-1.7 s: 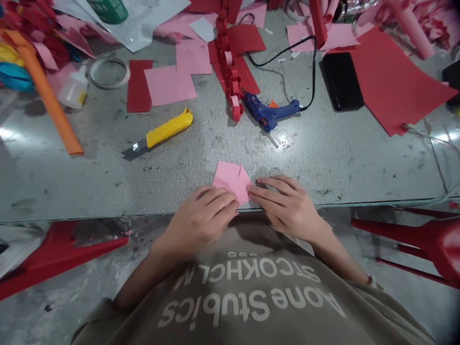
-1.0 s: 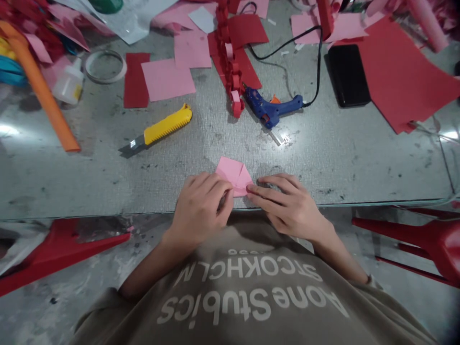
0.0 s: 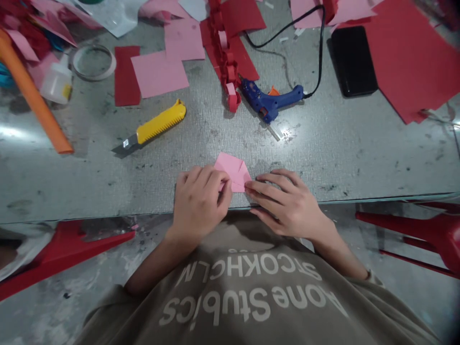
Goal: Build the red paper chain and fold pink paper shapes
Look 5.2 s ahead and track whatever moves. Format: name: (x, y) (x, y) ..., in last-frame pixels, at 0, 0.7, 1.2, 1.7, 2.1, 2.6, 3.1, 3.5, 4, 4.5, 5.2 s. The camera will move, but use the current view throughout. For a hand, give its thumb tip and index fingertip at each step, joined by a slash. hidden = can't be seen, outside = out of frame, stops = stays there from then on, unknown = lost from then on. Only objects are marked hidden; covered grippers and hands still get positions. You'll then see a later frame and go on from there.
folded pink paper shape: (231, 173) (231, 174) (231, 173) (231, 173) (229, 175) (229, 174) (229, 175) (238, 181) (237, 186) (237, 193) (240, 185)
left hand: (227, 181)/(227, 185) (226, 181)/(226, 185) (226, 180)/(226, 185) (227, 180)/(226, 184) (239, 215)/(245, 209) (242, 212)/(248, 199) (214, 209)/(223, 199) (231, 197)/(233, 182) (222, 200)/(232, 191) (224, 207)/(226, 206) (231, 196)/(229, 197)
right hand: (255, 208)/(246, 194) (263, 205)/(251, 202) (261, 207)/(246, 197) (260, 203)/(248, 195) (259, 203)/(250, 195) (261, 201)/(250, 194) (261, 201)/(250, 194) (247, 223)/(242, 219) (253, 202)/(239, 194) (246, 204)/(236, 197) (249, 202)/(235, 199)

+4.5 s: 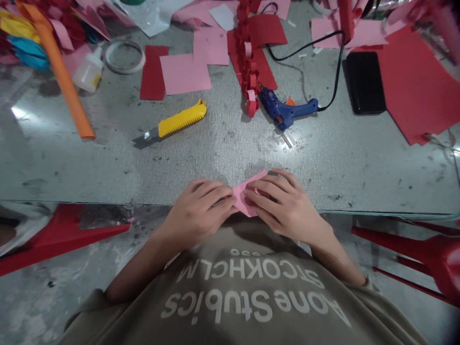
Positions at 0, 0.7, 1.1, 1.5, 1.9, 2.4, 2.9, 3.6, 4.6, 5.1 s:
left hand: (234, 205)/(236, 205) (242, 196)/(239, 197) (238, 193)/(236, 195) (224, 203)/(230, 199) (224, 203)/(230, 200) (225, 204)/(229, 202) (227, 205)/(230, 202) (249, 210)/(243, 186) (237, 186)/(236, 191) (240, 200)/(248, 194)
right hand: (256, 205)/(247, 197) (258, 203)/(245, 199) (256, 202)/(248, 200) (258, 202)/(248, 199) (256, 203)/(249, 200) (258, 203)/(245, 196) (257, 204)/(246, 198) (251, 219)/(247, 195) (260, 197)/(247, 193) (261, 197)/(248, 190)

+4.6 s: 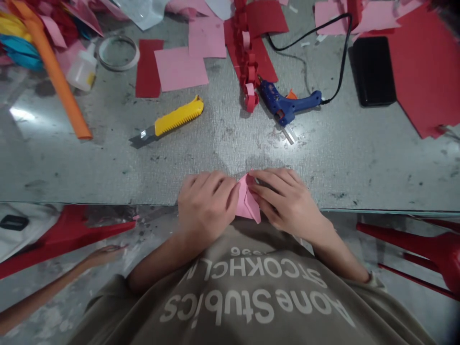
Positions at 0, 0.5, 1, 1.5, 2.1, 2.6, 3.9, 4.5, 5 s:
folded pink paper shape: (247, 200) (249, 201) (250, 203) (249, 202) (252, 201) (251, 198) (246, 189) stops
left hand: (236, 184)/(235, 190) (240, 199)/(248, 193) (239, 205)/(249, 192) (239, 205)/(248, 194) (247, 208)/(250, 192) (246, 209)/(251, 195) (246, 212)/(255, 197) (239, 210)/(245, 205) (246, 210)/(246, 203)
right hand: (260, 196)/(247, 192) (262, 196)/(248, 189) (262, 197)/(250, 190) (262, 196)/(249, 190) (259, 197)/(247, 188) (263, 185)/(250, 178) (262, 188)/(251, 178) (263, 204)/(245, 198) (258, 207)/(247, 204)

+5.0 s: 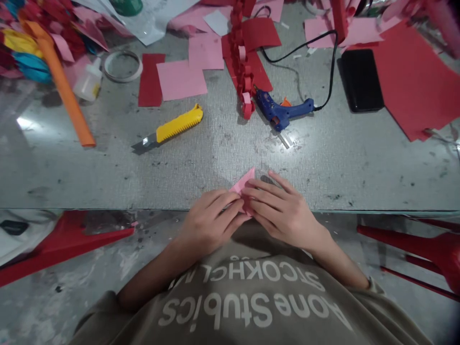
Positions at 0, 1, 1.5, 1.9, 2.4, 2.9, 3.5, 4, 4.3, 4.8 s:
left hand: (245, 213)/(245, 206) (227, 212)/(246, 205) (226, 211)/(242, 206) (225, 210)/(242, 209) (226, 210)/(242, 209) (229, 214)/(242, 208) (228, 211)/(244, 208) (226, 210)/(243, 207) (228, 210)/(242, 203) (226, 214)/(233, 211)
right hand: (256, 209)/(246, 206) (254, 210)/(247, 209) (251, 199)/(244, 204) (246, 193)/(242, 197) (245, 189)/(246, 197) (246, 204)/(243, 200) (256, 207)/(246, 200) (261, 208)/(253, 196) (253, 209)/(247, 202) (253, 207)/(244, 203)

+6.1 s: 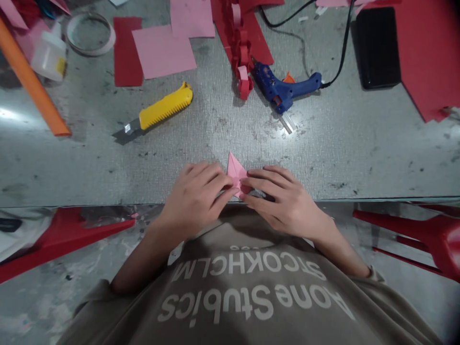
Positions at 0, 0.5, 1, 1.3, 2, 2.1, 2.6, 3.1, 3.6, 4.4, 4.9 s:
left hand: (236, 187)/(230, 189) (231, 183)/(228, 190) (231, 182)/(228, 189) (232, 182)/(230, 188) (233, 181)/(230, 186) (234, 181)/(230, 186) (226, 198)/(231, 193) (225, 197)/(229, 192) (225, 197)/(230, 193) (233, 208)/(238, 199) (233, 207)/(237, 200)

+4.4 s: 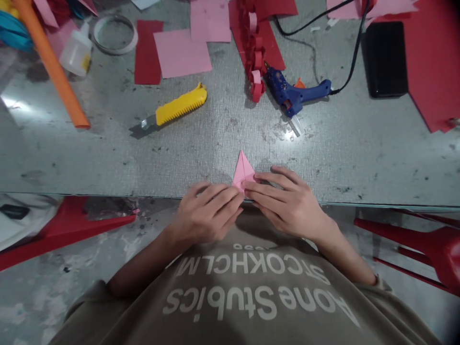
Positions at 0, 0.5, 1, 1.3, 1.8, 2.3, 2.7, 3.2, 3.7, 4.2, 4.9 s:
folded pink paper shape: (243, 173) (243, 173) (243, 173) (243, 173) (249, 183) (247, 188) (245, 186) (246, 182) (250, 187) (271, 171) (251, 110)
left hand: (239, 206)/(245, 198) (239, 205)/(244, 199) (241, 210)/(247, 199) (241, 207)/(247, 200) (244, 207)/(245, 200) (245, 202)/(244, 194) (243, 200)/(243, 191) (237, 198)/(245, 193) (248, 204)/(251, 191) (242, 173)/(254, 171) (236, 117)/(247, 111)
right hand: (259, 203)/(244, 197) (261, 202)/(242, 194) (259, 202)/(245, 193) (258, 203)/(245, 194) (256, 208)/(247, 197) (256, 204)/(250, 197) (254, 200)/(251, 196) (267, 194)/(262, 192) (267, 194)/(262, 192) (305, 166)/(296, 163) (304, 103)/(284, 82)

